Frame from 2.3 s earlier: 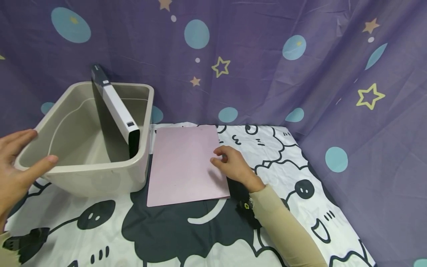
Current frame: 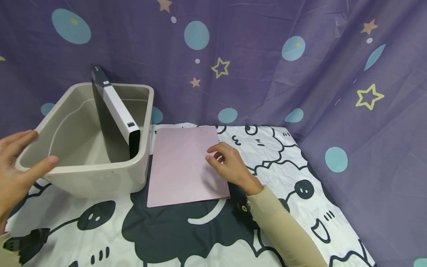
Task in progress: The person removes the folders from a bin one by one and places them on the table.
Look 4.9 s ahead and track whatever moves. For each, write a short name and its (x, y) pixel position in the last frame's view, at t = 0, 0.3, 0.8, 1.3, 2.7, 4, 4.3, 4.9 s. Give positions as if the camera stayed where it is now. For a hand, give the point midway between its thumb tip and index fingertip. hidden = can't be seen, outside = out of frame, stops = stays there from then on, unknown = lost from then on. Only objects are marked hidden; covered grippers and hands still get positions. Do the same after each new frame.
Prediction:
right hand: (202, 155) (201, 153) (196, 149) (195, 142) (171, 127) (142, 122) (135, 119) (123, 113)

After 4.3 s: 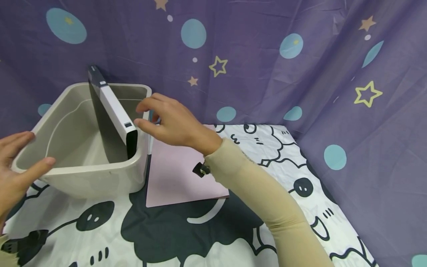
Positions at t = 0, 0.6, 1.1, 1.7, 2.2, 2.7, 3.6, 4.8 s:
right hand: (132, 119) (120, 113) (113, 111) (107, 112) (98, 116) (99, 116) (107, 118) (119, 114)

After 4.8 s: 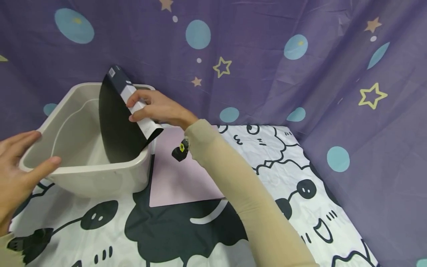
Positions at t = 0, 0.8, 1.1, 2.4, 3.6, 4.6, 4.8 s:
black folder with white spine label: (124, 122) (125, 121) (126, 120) (129, 121) (131, 122) (132, 118) (133, 118)
right hand: (124, 114) (126, 110) (131, 110) (138, 110) (142, 113) (149, 108) (150, 107)

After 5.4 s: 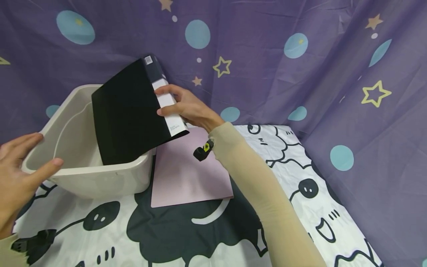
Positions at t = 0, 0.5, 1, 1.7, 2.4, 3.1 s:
black folder with white spine label: (133, 114) (137, 113) (142, 114) (149, 112) (155, 110) (161, 109)
right hand: (152, 105) (156, 103) (161, 102) (169, 100) (177, 99) (184, 98)

